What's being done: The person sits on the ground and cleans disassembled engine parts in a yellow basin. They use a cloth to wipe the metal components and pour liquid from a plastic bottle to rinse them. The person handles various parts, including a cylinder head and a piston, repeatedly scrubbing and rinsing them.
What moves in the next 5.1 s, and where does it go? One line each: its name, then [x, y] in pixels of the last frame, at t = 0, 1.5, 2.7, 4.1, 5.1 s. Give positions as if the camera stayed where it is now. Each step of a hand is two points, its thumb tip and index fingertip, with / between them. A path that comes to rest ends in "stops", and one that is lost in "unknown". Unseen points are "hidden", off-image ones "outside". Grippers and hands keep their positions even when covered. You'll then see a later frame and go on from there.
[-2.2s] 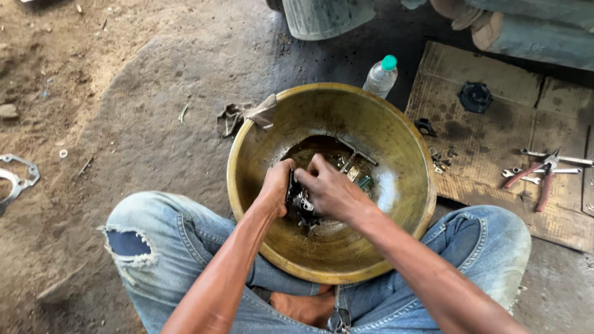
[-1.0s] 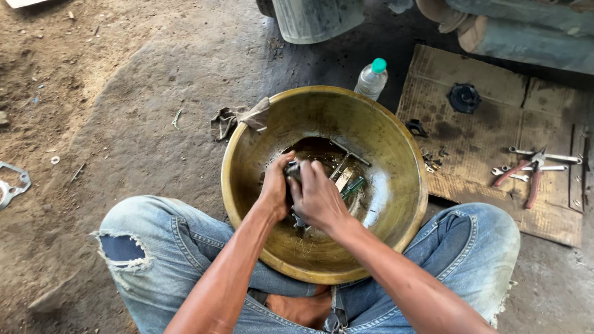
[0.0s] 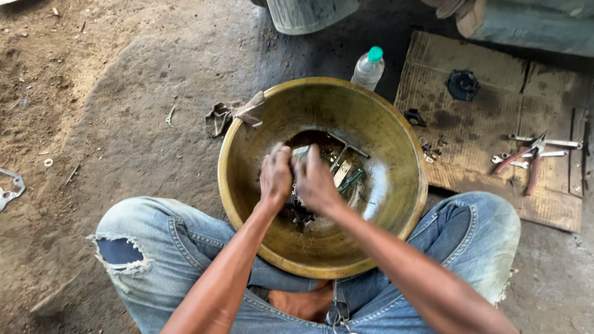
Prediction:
small rectangular scrub brush: [301, 155] [305, 172] [321, 148] hidden [287, 170]
left hand: [284, 148]/[289, 150] [276, 160]/[288, 141] [253, 143]/[287, 137] [276, 148]/[283, 160] [271, 150]/[286, 153]
right hand: [295, 163]/[302, 158] [300, 169]/[308, 170] [318, 145]/[320, 149] [288, 178]/[290, 171] [301, 180]/[294, 170]

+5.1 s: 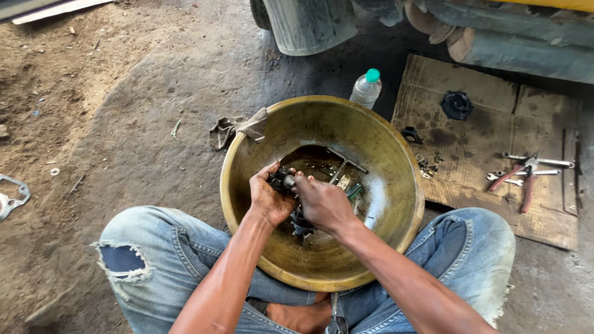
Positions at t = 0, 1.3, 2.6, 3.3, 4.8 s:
round metal engine cover: [281, 181] [282, 186] [280, 185] [278, 186] [274, 191]
left hand: [275, 163]/[290, 165] [274, 168]/[290, 170] [270, 175]/[281, 176] [271, 166]/[275, 172] [262, 176]/[267, 180]
right hand: [305, 192]/[298, 182] [296, 199]/[298, 195] [303, 195]/[295, 186] [295, 202]/[298, 196] [294, 191]/[302, 188]

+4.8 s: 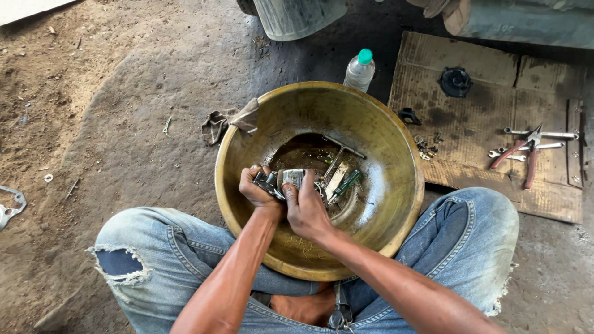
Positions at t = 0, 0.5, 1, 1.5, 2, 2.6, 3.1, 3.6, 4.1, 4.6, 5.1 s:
round metal engine cover: [267, 185] [291, 189] [262, 179] [283, 163] [288, 162] [313, 169] [314, 166] [315, 163] [308, 183] [302, 161] [303, 156]
small rectangular scrub brush: [293, 179] [320, 165] [343, 152] [347, 161] stops
clear plastic bottle with green cap: [359, 72] [359, 72] [359, 72] [359, 72] [366, 71] [426, 102] [423, 123] [428, 122] [411, 127] [421, 122] [423, 118]
left hand: [254, 170]/[259, 174] [279, 171]/[273, 177] [250, 153]/[261, 163] [270, 147]/[278, 149] [282, 158]/[284, 144] [309, 171]/[312, 150] [294, 153]/[304, 155] [306, 169]/[305, 160] [306, 174]/[306, 166] [284, 126]/[281, 137] [286, 130]/[294, 146]
right hand: [286, 185]/[295, 180] [304, 185]/[295, 186] [341, 148]/[356, 138] [400, 70]/[380, 77] [376, 51]/[363, 64] [363, 136]/[370, 94] [371, 150]/[385, 99] [375, 135]/[391, 103] [365, 140]/[375, 109] [373, 135]/[382, 105] [370, 133]/[386, 101]

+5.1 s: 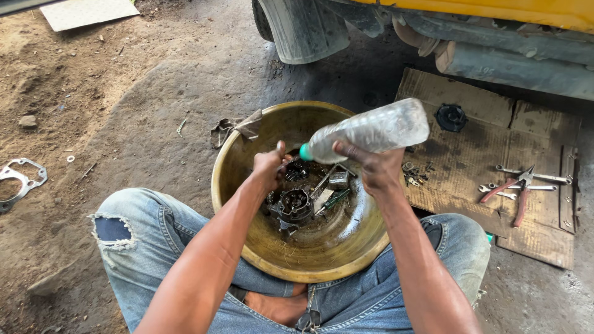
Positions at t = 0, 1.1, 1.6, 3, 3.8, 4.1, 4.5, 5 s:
clear plastic bottle with green cap: [368, 132] [379, 127] [382, 124] [377, 129] [382, 125] [386, 127] [394, 123] [400, 123]
left hand: [283, 144]/[288, 160] [274, 181]/[303, 183] [300, 186]/[307, 169] [276, 138]/[295, 152] [291, 170]/[287, 156] [300, 179]/[292, 157] [300, 178]/[291, 150] [295, 179]/[296, 144]
right hand: [338, 147]/[361, 123] [348, 138]/[379, 115] [348, 136]/[379, 113] [348, 144]/[371, 119] [347, 137]/[376, 116] [354, 137]/[382, 118] [363, 137]/[386, 116] [369, 131]/[394, 111]

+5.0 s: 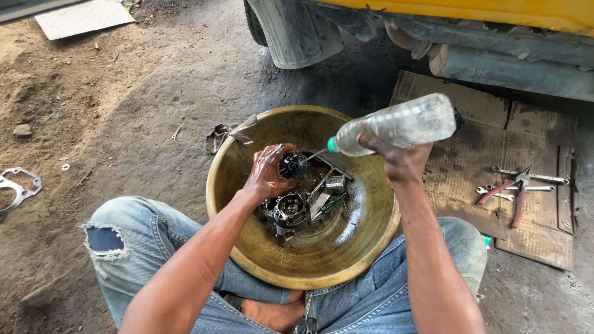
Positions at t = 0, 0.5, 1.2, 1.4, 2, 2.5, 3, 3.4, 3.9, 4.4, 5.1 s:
clear plastic bottle with green cap: [394, 125] [395, 123] [390, 125] [392, 125] [389, 126] [384, 129] [382, 129] [385, 127] [383, 127] [382, 127] [387, 128]
left hand: [292, 182]/[292, 147] [287, 187]/[300, 150] [299, 170]/[279, 138] [303, 173]/[284, 139] [301, 187]/[294, 138] [303, 185]/[298, 142] [301, 183]/[288, 142] [302, 184]/[300, 155] [303, 186]/[300, 159] [303, 185]/[300, 159] [273, 151]/[300, 157]
right hand: [364, 134]/[389, 113] [363, 136]/[386, 113] [361, 138]/[383, 116] [358, 139]/[385, 115] [355, 140]/[377, 119] [352, 146]/[377, 118] [352, 143]/[377, 119] [354, 143]/[374, 121] [351, 143]/[371, 122] [350, 143]/[370, 122] [352, 141]/[377, 119]

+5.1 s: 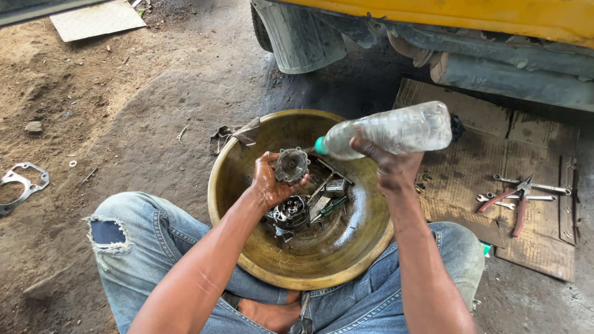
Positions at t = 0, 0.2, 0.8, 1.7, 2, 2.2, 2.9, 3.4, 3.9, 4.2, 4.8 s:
round metal engine cover: [291, 165] [295, 164] [294, 166] [292, 164] [293, 165] [295, 165] [297, 163] [301, 162] [302, 163] [302, 163] [292, 149]
clear plastic bottle with green cap: [386, 132] [382, 132] [388, 130] [385, 131] [374, 135] [372, 135] [371, 135] [370, 135] [368, 136] [368, 136] [405, 130]
left hand: [276, 154]/[302, 160] [283, 154]/[306, 162] [287, 147]/[298, 162] [280, 150]/[297, 156] [280, 152]/[298, 158] [282, 151]/[299, 158] [284, 148]/[304, 159] [287, 148]/[307, 157] [288, 150]/[306, 158] [288, 150]/[307, 158] [282, 139]/[296, 148]
right hand: [353, 144]/[377, 123] [350, 144]/[375, 120] [356, 138]/[379, 118] [356, 140]/[380, 120] [345, 146]/[366, 125] [342, 148]/[361, 129] [342, 148]/[359, 130] [339, 148]/[356, 131] [337, 151]/[352, 136] [337, 152]/[354, 134] [401, 123]/[395, 122]

